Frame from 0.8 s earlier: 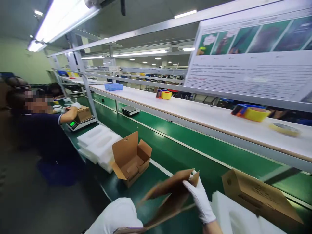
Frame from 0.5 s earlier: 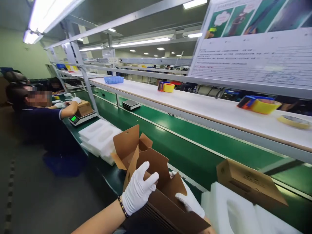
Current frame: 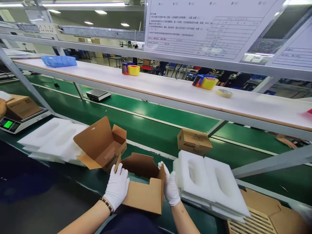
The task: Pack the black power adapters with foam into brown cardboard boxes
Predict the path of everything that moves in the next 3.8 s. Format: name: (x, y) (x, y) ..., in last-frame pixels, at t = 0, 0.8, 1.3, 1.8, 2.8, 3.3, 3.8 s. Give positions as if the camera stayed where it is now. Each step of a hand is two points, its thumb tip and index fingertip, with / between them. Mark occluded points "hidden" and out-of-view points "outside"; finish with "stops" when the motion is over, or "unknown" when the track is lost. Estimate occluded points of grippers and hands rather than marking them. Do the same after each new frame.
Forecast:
brown cardboard box: (141, 183) (138, 182) (137, 185) (140, 189) (150, 151) (140, 167) (137, 168)
left hand: (128, 177)/(128, 171) (123, 168)/(123, 161) (129, 185)/(136, 167) (139, 181)/(140, 162) unknown
right hand: (170, 173)/(161, 163) (150, 178)/(158, 158) (149, 182)/(147, 172) (147, 191)/(152, 166) (208, 169)/(190, 152) (154, 171)/(157, 172) (154, 154)/(160, 143)

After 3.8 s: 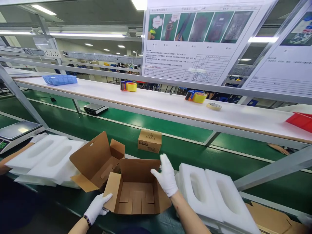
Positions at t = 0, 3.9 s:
brown cardboard box: (136, 187) (120, 168)

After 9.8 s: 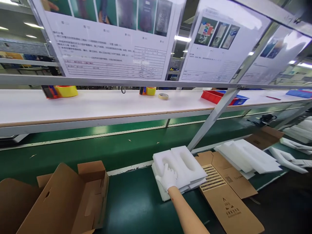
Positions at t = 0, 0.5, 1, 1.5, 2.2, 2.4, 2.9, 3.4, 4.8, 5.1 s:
white foam insert with oval slot: (168, 168) (132, 192) (118, 218) (126, 181) (120, 231) (125, 225) (116, 223) (140, 192) (140, 210) (140, 210)
white foam insert with oval slot: hidden (168, 172) (168, 172) (168, 172) (168, 172) (168, 172) (168, 172) (168, 172) (134, 210) (133, 227)
right hand: (161, 174)/(167, 164) (127, 213)/(129, 189) (116, 175)/(110, 178) (144, 146)/(141, 144) (103, 213)/(113, 203) (105, 213)/(114, 203) outside/(121, 213) (126, 219)/(134, 191) (149, 180)/(152, 161) (123, 228)/(124, 197)

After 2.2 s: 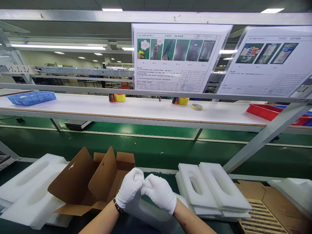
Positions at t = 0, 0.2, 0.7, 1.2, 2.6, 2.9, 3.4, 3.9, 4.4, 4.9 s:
white foam insert with oval slot: (154, 208) (157, 207) (152, 201) (168, 192) (173, 201) stops
white foam insert with oval slot: (194, 185) (194, 185) (194, 185) (194, 185) (168, 195) (171, 199) (165, 187) (174, 186) (180, 187) (180, 187)
white foam insert with oval slot: hidden hidden hidden hidden (199, 183) (199, 183) (199, 183) (199, 183) (201, 185) (157, 190)
left hand: (142, 181)/(143, 175) (141, 184)/(146, 179) (144, 179)/(144, 179) (142, 169)/(139, 163) (144, 188)/(149, 176) (152, 195)/(157, 182) (138, 184)/(144, 181) (138, 173)/(136, 164) (135, 181)/(134, 175) (145, 183)/(143, 180)
right hand: (142, 189)/(148, 186) (142, 191)/(148, 188) (150, 213)/(154, 197) (153, 210)/(160, 189) (179, 180)/(183, 164) (155, 208)/(155, 186) (177, 212)/(168, 189) (166, 225)/(163, 195) (189, 188)/(193, 182) (172, 210)/(161, 198)

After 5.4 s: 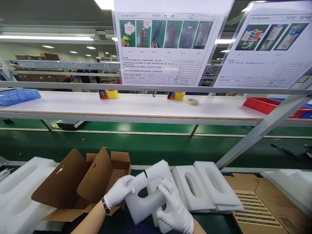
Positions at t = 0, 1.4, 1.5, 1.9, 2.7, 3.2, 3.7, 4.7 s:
white foam insert with oval slot: (147, 194) (164, 194) (169, 198) (166, 200) stops
white foam insert with oval slot: (193, 186) (193, 186) (193, 186) (193, 186) (161, 179) (152, 180) (162, 197) (155, 214)
left hand: (132, 190)/(138, 181) (147, 185)/(145, 184) (152, 192)/(151, 193) (141, 190)/(141, 192) (144, 169)/(144, 165) (132, 170)/(134, 165) (129, 177)/(133, 165) (134, 209)/(137, 212)
right hand: (164, 203)/(162, 183) (152, 225)/(152, 199) (148, 221)/(151, 198) (156, 209)/(158, 190) (154, 198)/(157, 183) (171, 183)/(177, 168) (182, 185)/(179, 180) (138, 224)/(148, 212)

